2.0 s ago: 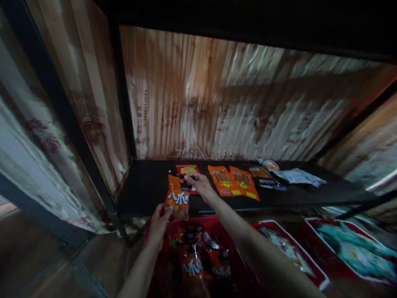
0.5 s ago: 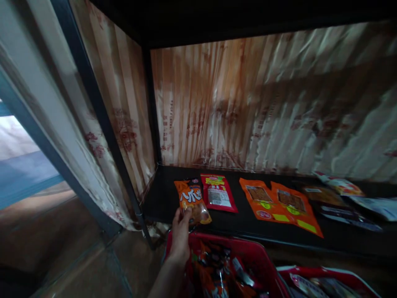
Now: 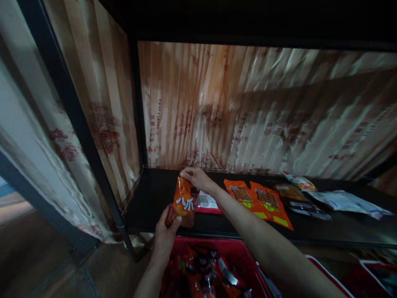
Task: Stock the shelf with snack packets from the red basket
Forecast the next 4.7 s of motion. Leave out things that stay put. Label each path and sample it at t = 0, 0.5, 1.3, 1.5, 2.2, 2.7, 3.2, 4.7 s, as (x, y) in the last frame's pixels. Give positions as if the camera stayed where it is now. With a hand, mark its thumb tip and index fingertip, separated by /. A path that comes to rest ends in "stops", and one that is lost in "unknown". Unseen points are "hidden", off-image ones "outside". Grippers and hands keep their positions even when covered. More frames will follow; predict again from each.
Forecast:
orange snack packet with black ends: (184, 202) (169, 193) (183, 205) (182, 211) (182, 220) (186, 233) (187, 234) (194, 229)
left hand: (181, 216)/(174, 204) (162, 211)/(161, 208) (176, 213)/(179, 211) (179, 219)/(170, 210) (175, 211)/(175, 209) (168, 215)/(165, 212) (167, 215)/(165, 217) (173, 213)/(170, 211)
right hand: (179, 173)/(179, 179) (176, 172)/(177, 166) (194, 217)/(196, 214) (194, 230)/(196, 229) (196, 237)/(196, 224) (206, 238)/(206, 234) (209, 233)/(210, 233) (214, 237)/(210, 228)

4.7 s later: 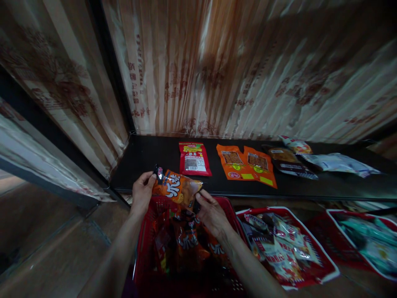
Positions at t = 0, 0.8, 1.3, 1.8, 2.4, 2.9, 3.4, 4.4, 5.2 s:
orange snack packet with black ends: (177, 189) (165, 191) (166, 190) (169, 190) (169, 196) (176, 195) (175, 201) (184, 193) (174, 199)
left hand: (157, 174)/(155, 173) (152, 172)/(153, 173) (150, 175)/(148, 173) (153, 176)/(151, 174) (151, 177)/(154, 176) (157, 178)/(155, 175) (158, 179)/(156, 177) (161, 179)/(160, 177) (160, 179)/(156, 181)
right hand: (196, 195)/(194, 187) (186, 215)/(175, 219) (190, 204)/(192, 195) (186, 207)/(186, 198) (183, 216)/(189, 211) (193, 214)/(193, 207) (192, 212)/(189, 200) (204, 195)/(203, 195) (191, 211)/(184, 197)

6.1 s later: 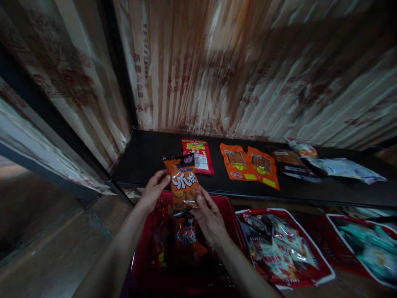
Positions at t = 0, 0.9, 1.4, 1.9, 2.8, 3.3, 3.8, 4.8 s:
orange snack packet with black ends: (184, 184) (184, 177) (185, 177) (183, 175) (154, 131) (146, 130) stops
left hand: (172, 176)/(172, 172) (178, 183)/(173, 172) (181, 193)/(179, 175) (173, 201)/(178, 173) (144, 144)/(141, 138) (138, 142)/(138, 139) (140, 142)/(142, 138) (139, 142)/(143, 139)
right hand: (199, 195)/(197, 186) (194, 196)/(193, 185) (192, 196)/(194, 184) (190, 195)/(192, 183) (153, 142)/(156, 139) unknown

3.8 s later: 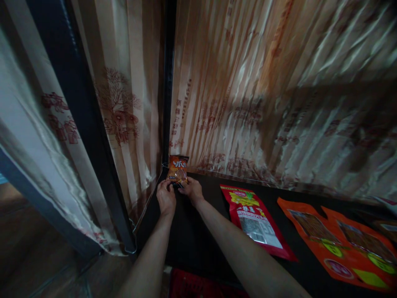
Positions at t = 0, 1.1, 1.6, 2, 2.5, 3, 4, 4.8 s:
orange snack packet with black ends: outside outside outside outside outside outside outside (279, 278)
left hand: (168, 185)/(171, 181) (169, 187)/(173, 182) outside outside outside outside outside outside/(258, 274)

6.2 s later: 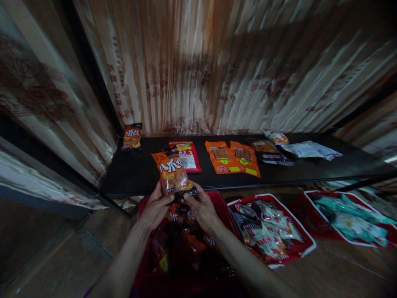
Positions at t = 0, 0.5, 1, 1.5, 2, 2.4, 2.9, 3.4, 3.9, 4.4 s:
orange snack packet with black ends: (172, 171) (175, 171) (174, 171) (170, 176) (167, 185) (167, 185) (172, 191) (165, 196) (178, 225) (190, 194)
left hand: (175, 196)/(172, 178) (175, 196)/(167, 176) (176, 200)/(167, 176) (161, 185)/(154, 170) (147, 176)/(146, 177) (147, 178)/(145, 178) (149, 183)/(151, 179) (140, 179)/(143, 183) (168, 191)/(167, 197) (168, 190)/(169, 191)
right hand: (185, 194)/(187, 182) (185, 193)/(188, 182) (186, 193)/(190, 187) (186, 196)/(188, 187) (187, 201)/(187, 193) (186, 203)/(186, 196) (191, 198)/(188, 190) (183, 204)/(181, 198) (183, 209)/(173, 203) (199, 185)/(196, 186)

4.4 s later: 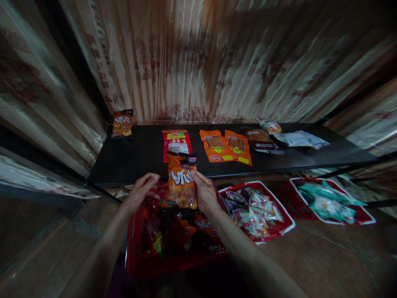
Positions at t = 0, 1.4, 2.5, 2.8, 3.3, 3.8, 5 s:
orange snack packet with black ends: (182, 181) (182, 196) (160, 186) (155, 179) (159, 176) (158, 175) (162, 170)
left hand: (158, 178)/(161, 179) (171, 205)/(173, 186) (141, 170)/(142, 169) (134, 169)/(135, 169) (141, 167)/(145, 165) (151, 172)/(144, 164) (140, 171)/(139, 158)
right hand: (191, 173)/(188, 174) (198, 167)/(194, 167) (175, 194)/(171, 179) (172, 195)/(169, 184) (173, 186)/(175, 183) (175, 185)/(176, 177) (169, 191)/(176, 169)

